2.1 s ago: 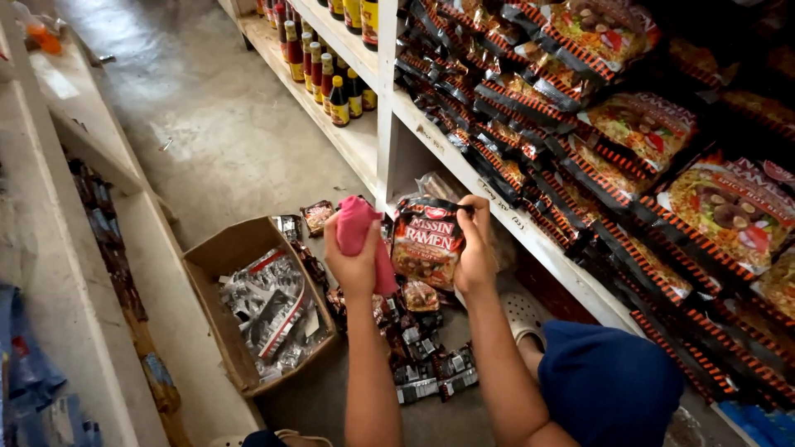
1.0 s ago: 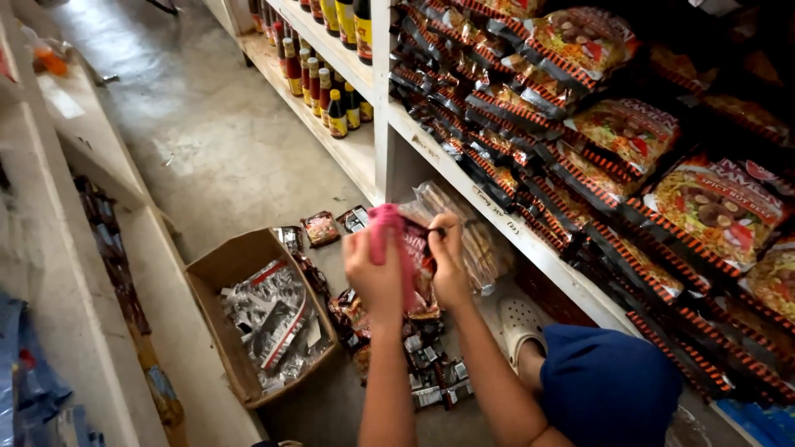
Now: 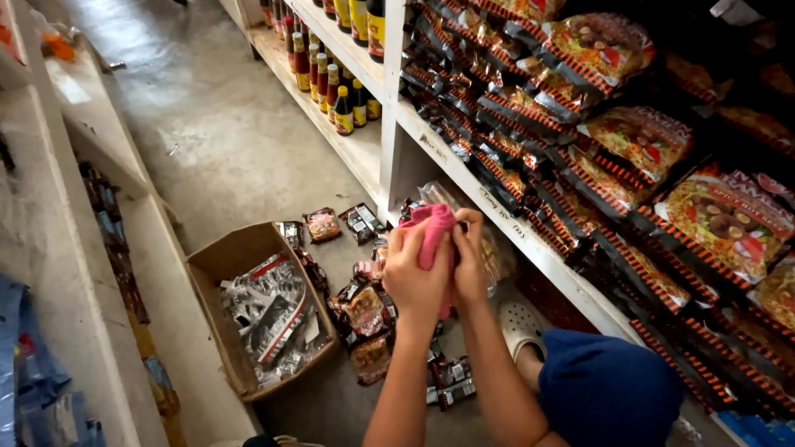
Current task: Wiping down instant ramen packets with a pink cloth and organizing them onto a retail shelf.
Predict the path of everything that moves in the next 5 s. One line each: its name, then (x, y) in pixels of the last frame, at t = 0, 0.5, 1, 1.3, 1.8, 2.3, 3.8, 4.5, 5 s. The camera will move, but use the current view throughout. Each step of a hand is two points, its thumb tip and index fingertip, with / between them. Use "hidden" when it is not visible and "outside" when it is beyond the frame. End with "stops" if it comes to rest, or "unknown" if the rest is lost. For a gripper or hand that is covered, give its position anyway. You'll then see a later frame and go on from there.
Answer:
pink cloth: (432, 233) (421, 236) (395, 233) (433, 239) (368, 283) (385, 291) (439, 50) (406, 69) (284, 219)
Nissin ramen packet: (451, 255) (443, 251) (430, 255) (433, 210) (435, 234) (434, 239) outside outside hidden
left hand: (437, 230)/(424, 219) (426, 235)/(413, 228) (402, 227)/(390, 222) (448, 238)/(434, 223) (372, 268)/(375, 250) (389, 259)/(387, 257) outside (376, 8)/(386, 16) (241, 215)/(255, 195)
right hand: (451, 226)/(452, 215) (459, 228)/(459, 219) (462, 227)/(461, 220) (470, 222)/(471, 213) (495, 215)/(490, 204) (504, 212)/(498, 203) outside outside outside

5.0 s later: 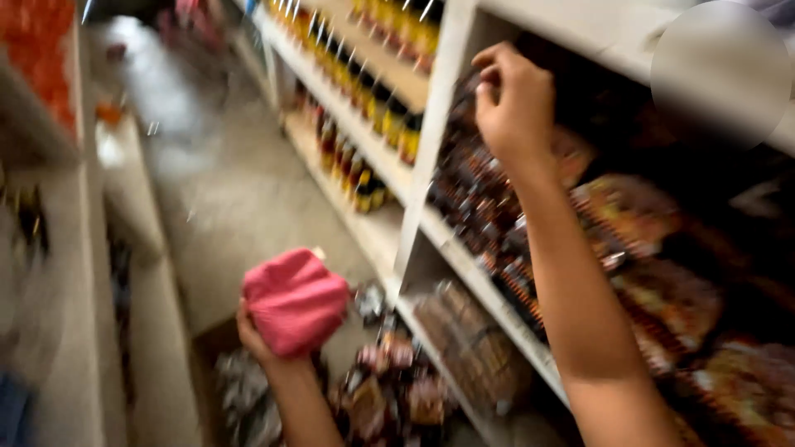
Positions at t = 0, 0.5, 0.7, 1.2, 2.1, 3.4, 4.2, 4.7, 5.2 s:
pink cloth: (294, 302) (255, 341) (263, 353) (265, 347) (423, 312) (483, 347) (512, 364) (517, 367) (468, 321)
Nissin ramen packet: (310, 328) (310, 328) (310, 328) (334, 312) (436, 338) (457, 378) (489, 321) (496, 326) (477, 334)
left hand: (249, 296)/(267, 273) (213, 361)/(227, 332) (218, 360)/(230, 337) (231, 344)/(244, 323) (431, 313)/(417, 295) (481, 375)/(501, 360) (510, 380)/(517, 352) (517, 383)/(522, 360) (470, 326)/(470, 302)
right hand: (476, 84)/(479, 64) (350, 254)/(350, 246) (325, 305)/(331, 291) (347, 298)/(347, 308) (497, 316)/(437, 296) (518, 321)/(466, 311) (549, 335)/(507, 310) (559, 346)/(502, 320) (553, 337)/(511, 301)

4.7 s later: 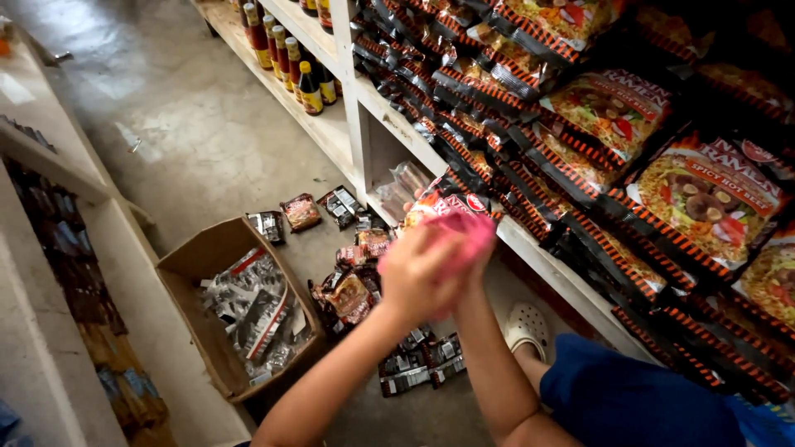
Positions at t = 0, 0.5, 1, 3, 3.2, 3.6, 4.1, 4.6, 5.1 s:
pink cloth: (450, 243) (396, 210) (427, 221) (457, 247) (413, 217) (455, 243) (425, 230) (397, 203) (402, 209)
Nissin ramen packet: (447, 217) (434, 231) (454, 230) (443, 215) (442, 239) (429, 212) (435, 254) (426, 249) (423, 256)
left hand: (453, 259)/(451, 234) (399, 215)/(393, 191) (441, 233)/(433, 212) (473, 265)/(467, 245) (416, 227)/(405, 212) (467, 265)/(468, 237) (434, 240)/(430, 220) (408, 216)/(399, 191) (412, 219)/(404, 197)
right hand: (504, 219)/(442, 205) (499, 212)/(454, 188) (495, 206)/(445, 197) (435, 222)/(454, 224) (485, 209)/(438, 196) (481, 220)/(446, 221) (468, 213)/(435, 201) (470, 208)/(423, 202) (468, 208)/(422, 201)

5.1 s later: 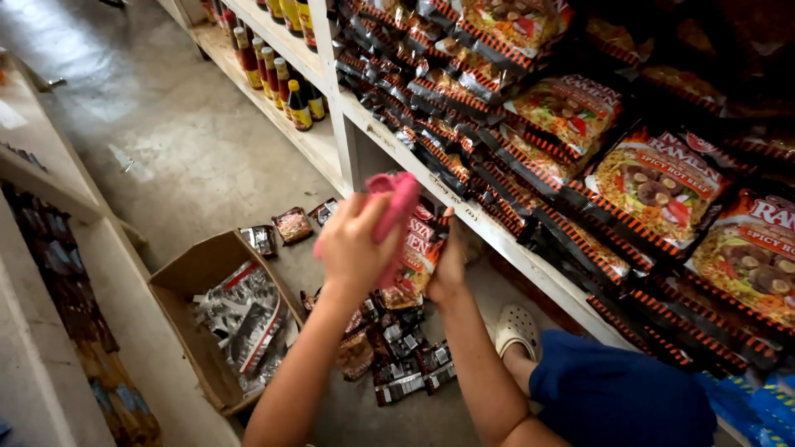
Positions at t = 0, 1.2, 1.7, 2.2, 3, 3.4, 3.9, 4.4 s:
pink cloth: (390, 211) (392, 273) (332, 224) (323, 221) (381, 208) (445, 250) (443, 258) (382, 218)
Nissin ramen packet: (412, 257) (434, 231) (388, 218) (381, 220) (415, 249) (413, 217) (420, 221) (427, 241)
left hand: (400, 220)/(391, 200) (388, 242)/(400, 220) (345, 221)/(344, 192) (347, 224)/(336, 190) (392, 223)/(381, 204) (452, 273)/(461, 247) (453, 272)/(452, 254) (396, 224)/(391, 214)
right hand: (455, 211)/(411, 206) (480, 214)/(451, 197) (444, 214)/(441, 213) (437, 213)/(441, 215) (448, 216)/(415, 202) (467, 212)/(445, 229) (466, 219)/(429, 223) (464, 208)/(417, 196)

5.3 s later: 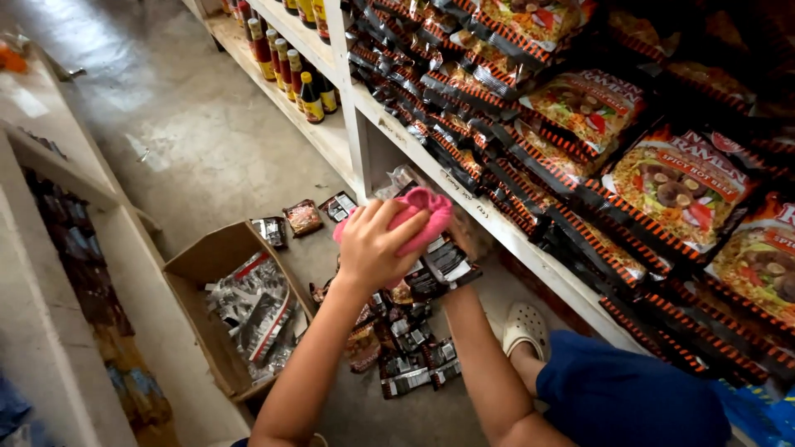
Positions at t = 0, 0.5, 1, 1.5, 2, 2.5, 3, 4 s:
pink cloth: (412, 219) (440, 245) (427, 252) (393, 212) (448, 242) (344, 199) (320, 249) (321, 254)
Nissin ramen packet: (435, 252) (440, 223) (455, 227) (427, 248) (419, 213) (428, 238) (420, 224) (358, 143)
left hand: (422, 236)/(422, 211) (457, 261)/(456, 244) (445, 267)/(445, 251) (412, 215)/(403, 204) (464, 258)/(463, 238) (364, 197)/(360, 180) (417, 252)/(380, 254) (316, 183)/(326, 198)
right hand: (456, 209)/(419, 200) (472, 228)/(455, 226) (478, 225)/(457, 218) (453, 208)/(421, 194) (446, 209)/(412, 198) (459, 206)/(422, 200) (458, 214)/(427, 203) (398, 34)/(395, 41)

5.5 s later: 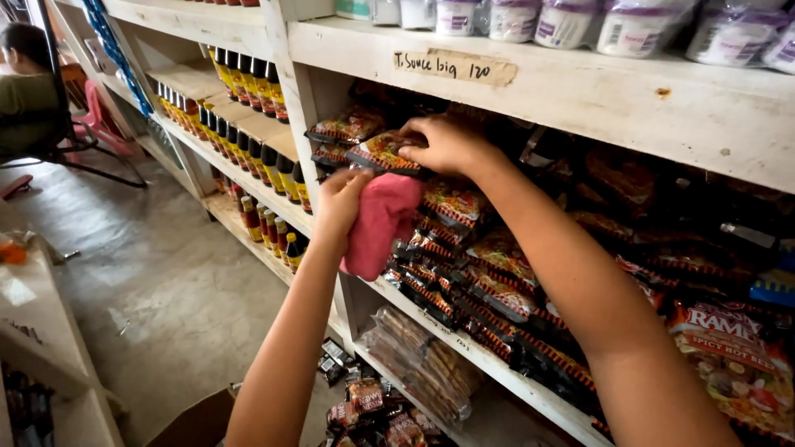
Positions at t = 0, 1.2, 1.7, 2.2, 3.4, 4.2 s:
pink cloth: (379, 223) (262, 301) (212, 432) (265, 437) outside (266, 438)
black ramen packet: (250, 376) (250, 376) (250, 376) (250, 376) (299, 413) (317, 367)
left hand: (369, 173)/(369, 175) (220, 282)/(239, 270) (195, 408)/(197, 414) (274, 431)/(244, 435) outside (283, 421)/(253, 430)
right hand: (399, 156)/(401, 136) (369, 160)/(372, 133) (270, 325)/(275, 316) (304, 361)/(279, 341) (314, 422)/(310, 412) (328, 342)/(333, 334)

